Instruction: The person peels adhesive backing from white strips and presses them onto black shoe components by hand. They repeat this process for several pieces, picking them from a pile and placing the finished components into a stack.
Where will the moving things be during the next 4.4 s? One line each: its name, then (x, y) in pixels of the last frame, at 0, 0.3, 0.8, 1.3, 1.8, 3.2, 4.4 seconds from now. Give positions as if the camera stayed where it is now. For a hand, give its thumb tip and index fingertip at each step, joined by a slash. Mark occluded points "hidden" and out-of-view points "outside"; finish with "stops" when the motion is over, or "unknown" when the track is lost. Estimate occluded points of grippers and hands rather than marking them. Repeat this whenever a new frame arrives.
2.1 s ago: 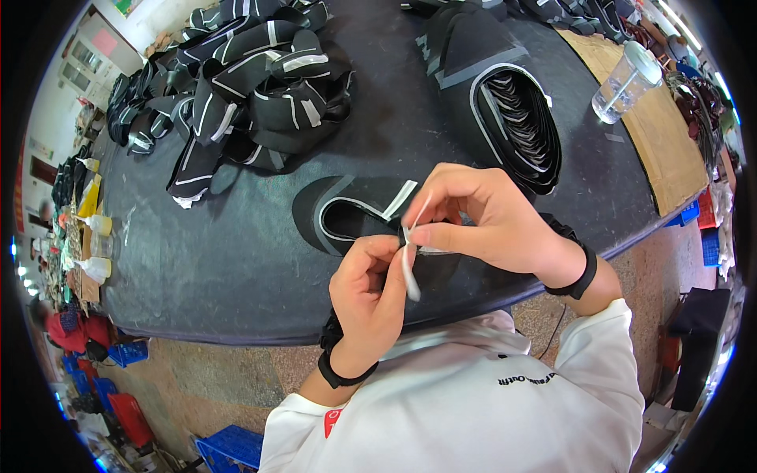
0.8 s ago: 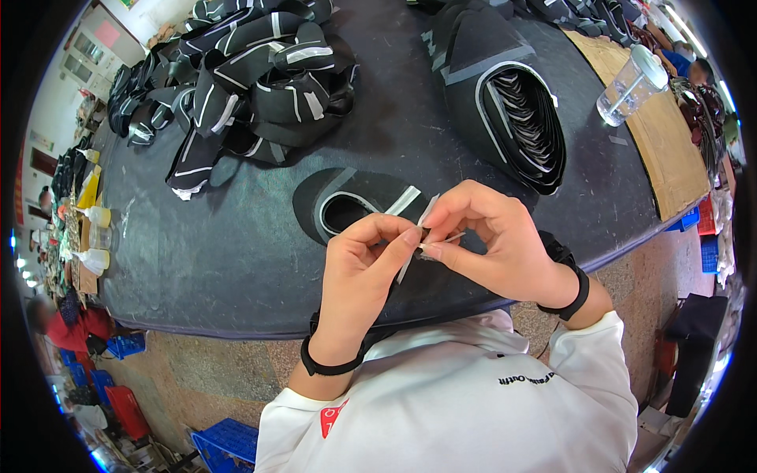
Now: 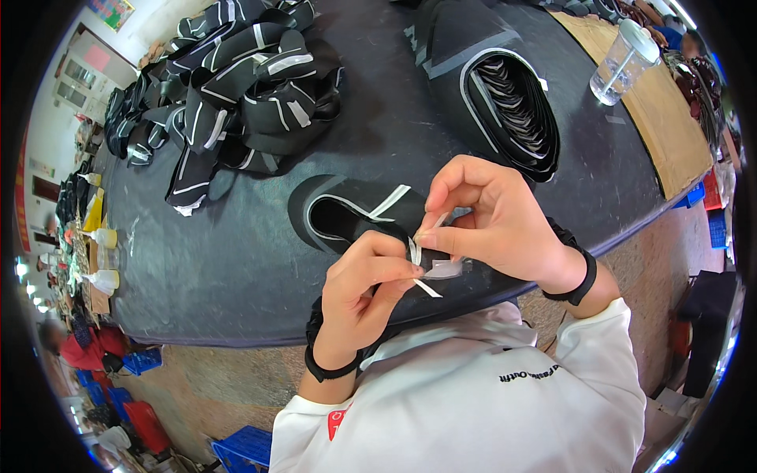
black shoe upper with white strips: (369, 218) (376, 222) (382, 237) (385, 241) (395, 269) (401, 246) (390, 246)
left hand: (411, 273)/(413, 267) (415, 299)/(418, 292) (407, 343)/(405, 337) (404, 351)/(402, 344) (382, 373)/(379, 367) (417, 369)/(421, 359) (412, 351)/(416, 337)
right hand: (425, 237)/(433, 208) (426, 260)/(431, 223) (433, 290)/(432, 252) (424, 291)/(428, 262) (411, 289)/(407, 265) (439, 348)/(438, 343) (446, 318)/(443, 312)

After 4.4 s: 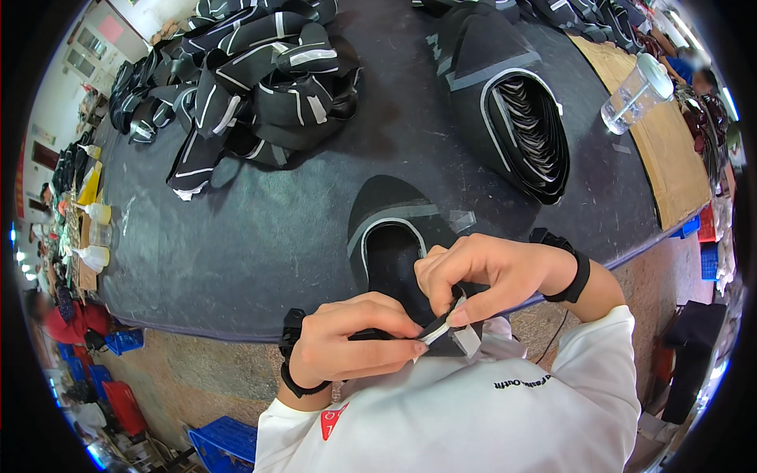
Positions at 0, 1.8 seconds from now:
black shoe upper with white strips: (402, 254) (411, 280)
left hand: (415, 358)/(422, 346) (400, 371)/(395, 336)
right hand: (452, 329)/(449, 323) (458, 331)/(452, 338)

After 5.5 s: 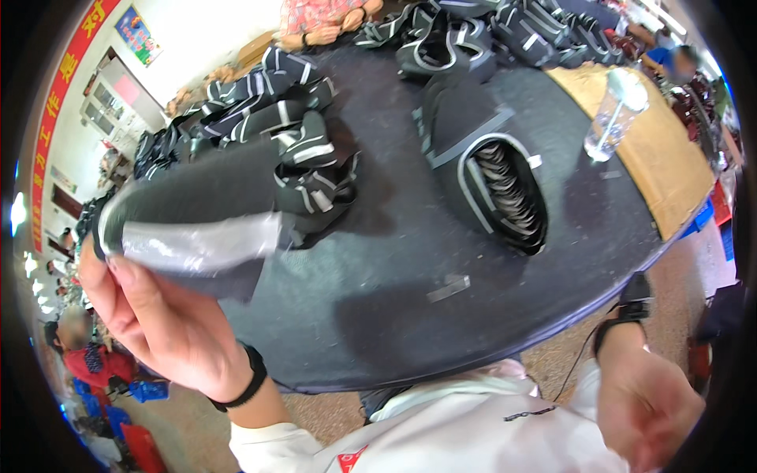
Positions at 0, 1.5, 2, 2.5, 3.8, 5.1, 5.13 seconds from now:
black shoe upper with white strips: (201, 213) (500, 166) (495, 172) (489, 191) stops
left hand: (133, 268)/(118, 233) (489, 166)/(445, 92) (489, 150)/(446, 105) (414, 233)/(395, 214) (391, 459)/(395, 458) outside (378, 471)/(376, 472)

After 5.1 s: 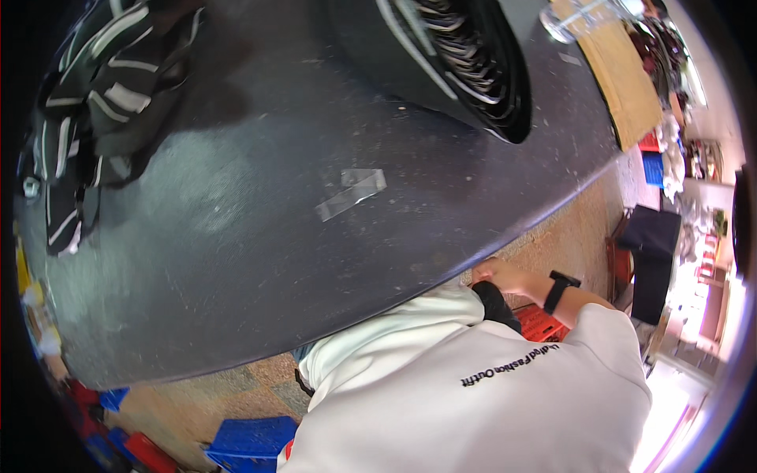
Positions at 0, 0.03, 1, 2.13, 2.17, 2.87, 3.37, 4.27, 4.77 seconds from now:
left hand: (332, 415)/(331, 414) (329, 413)/(328, 412) (323, 412)/(319, 409) (313, 402)/(306, 399) (313, 400)/(305, 397) (318, 374)/(315, 351) (328, 400)/(340, 378) (338, 398)/(353, 367) (460, 330)/(464, 304)
right hand: (484, 290)/(474, 281) (479, 293)/(468, 279) (465, 339)/(459, 330) (471, 303)/(468, 297) (473, 295)/(470, 290) (574, 251)/(572, 245) (597, 268)/(598, 267) (659, 289)/(658, 263) (400, 186)/(397, 174)

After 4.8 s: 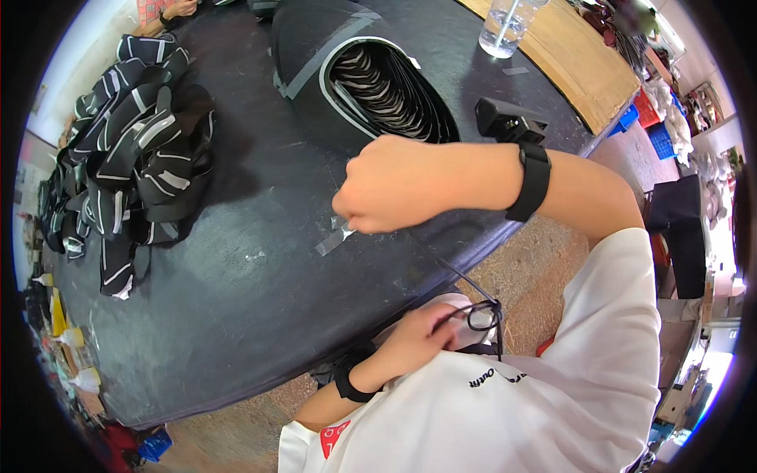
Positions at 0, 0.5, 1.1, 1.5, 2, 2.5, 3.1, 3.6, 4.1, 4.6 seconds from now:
black shoe upper with white strips: (163, 177) (163, 177) (163, 177) (166, 178) (126, 215) (244, 257) (258, 243) (252, 242) (233, 234) (233, 225)
left hand: (462, 337)/(465, 315) (431, 303)/(438, 307) (359, 363)/(350, 323) (177, 179)/(141, 160) (130, 270)/(109, 276) (289, 310)/(272, 281) (278, 279)/(300, 305) (290, 267)/(310, 293) (224, 274)/(254, 241) (244, 267)/(256, 221)
right hand: (365, 217)/(365, 210) (396, 220)/(394, 212) (281, 203)/(258, 187) (267, 319)/(236, 319) (268, 252)/(257, 237) (305, 264)/(283, 236) (339, 260)/(318, 250) (308, 268)/(295, 266) (310, 328)/(312, 319) (318, 295)/(320, 285)

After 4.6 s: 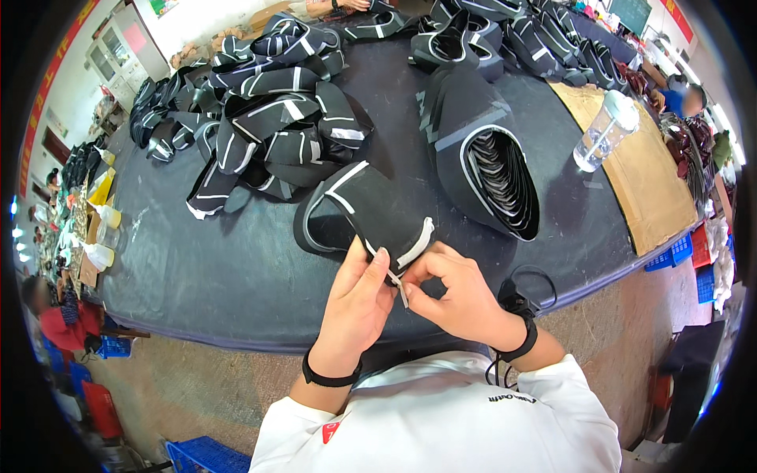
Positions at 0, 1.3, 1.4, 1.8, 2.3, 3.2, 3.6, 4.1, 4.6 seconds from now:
black shoe upper with white strips: (367, 215) (384, 243) (384, 241) (390, 244) (396, 245) (403, 248) (401, 249) (406, 251) (410, 254)
left hand: (374, 245)/(394, 220) (366, 279)/(382, 267) (364, 279)/(380, 268) (374, 283)/(388, 271) (378, 284)/(395, 280) (373, 287)/(385, 276) (375, 279)/(386, 271) (370, 288)/(378, 277) (370, 289)/(374, 276)
right hand: (408, 290)/(413, 284) (454, 386)/(459, 364) (456, 385)/(464, 366) (470, 396)/(452, 373) (452, 388)/(446, 363) (506, 380)/(501, 378) (500, 358)/(498, 355) (495, 421)/(508, 425) (526, 397)/(535, 402)

